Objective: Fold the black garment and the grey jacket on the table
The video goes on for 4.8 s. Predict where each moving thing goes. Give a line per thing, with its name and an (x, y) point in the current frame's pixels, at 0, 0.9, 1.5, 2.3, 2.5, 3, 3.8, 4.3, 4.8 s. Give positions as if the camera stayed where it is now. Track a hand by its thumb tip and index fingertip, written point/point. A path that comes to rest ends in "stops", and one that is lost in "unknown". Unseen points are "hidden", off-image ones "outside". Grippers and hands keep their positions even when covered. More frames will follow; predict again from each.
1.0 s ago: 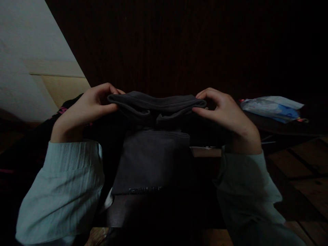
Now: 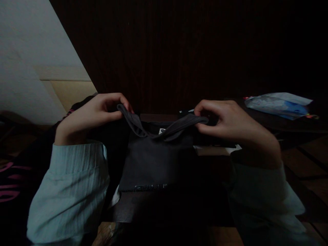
grey printed T-shirt: (160, 152) (162, 163) (159, 160) (160, 161) (160, 163) (162, 160) (163, 157) stops
left hand: (127, 113)/(129, 110) (129, 189)/(127, 191) (147, 186)/(165, 175) (149, 196)/(163, 187) (145, 214)/(158, 187) (139, 132)/(134, 130) (144, 136)/(147, 130) (151, 142)/(150, 131) (152, 144)/(150, 131)
right hand: (197, 124)/(196, 122) (204, 183)/(193, 180) (194, 168)/(184, 166) (179, 137)/(178, 140) (194, 133)/(188, 137) (184, 132)/(185, 129) (185, 135)/(185, 130) (170, 149)/(168, 137) (170, 149)/(167, 137)

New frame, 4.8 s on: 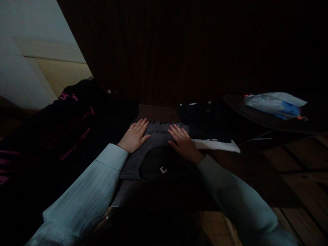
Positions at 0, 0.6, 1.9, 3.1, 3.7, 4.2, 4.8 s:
grey printed T-shirt: (160, 148) (161, 148) (160, 154) (152, 143) (163, 135) (170, 139) (166, 139)
left hand: (150, 135)/(149, 123) (140, 125)/(135, 116) (142, 124)/(137, 123) (126, 117)/(120, 105) (125, 110)/(135, 114) (153, 139)/(149, 129) (151, 132)/(148, 125)
right hand: (169, 142)/(166, 130) (177, 137)/(174, 133) (186, 144)/(190, 135) (178, 152)/(177, 139) (199, 118)/(202, 111) (192, 121)/(195, 119) (199, 163)/(195, 162)

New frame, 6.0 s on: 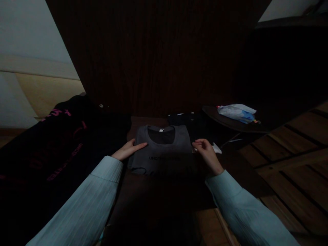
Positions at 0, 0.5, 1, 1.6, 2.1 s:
grey printed T-shirt: (161, 151) (163, 154) (184, 129) (193, 127) (194, 128)
left hand: (147, 143)/(144, 142) (146, 146)/(142, 142) (167, 120)/(161, 110) (181, 125)/(176, 119) (180, 127)/(176, 123)
right hand: (191, 143)/(194, 142) (186, 151)/(184, 150) (213, 122)/(210, 121) (212, 127)/(212, 123) (213, 131)/(213, 125)

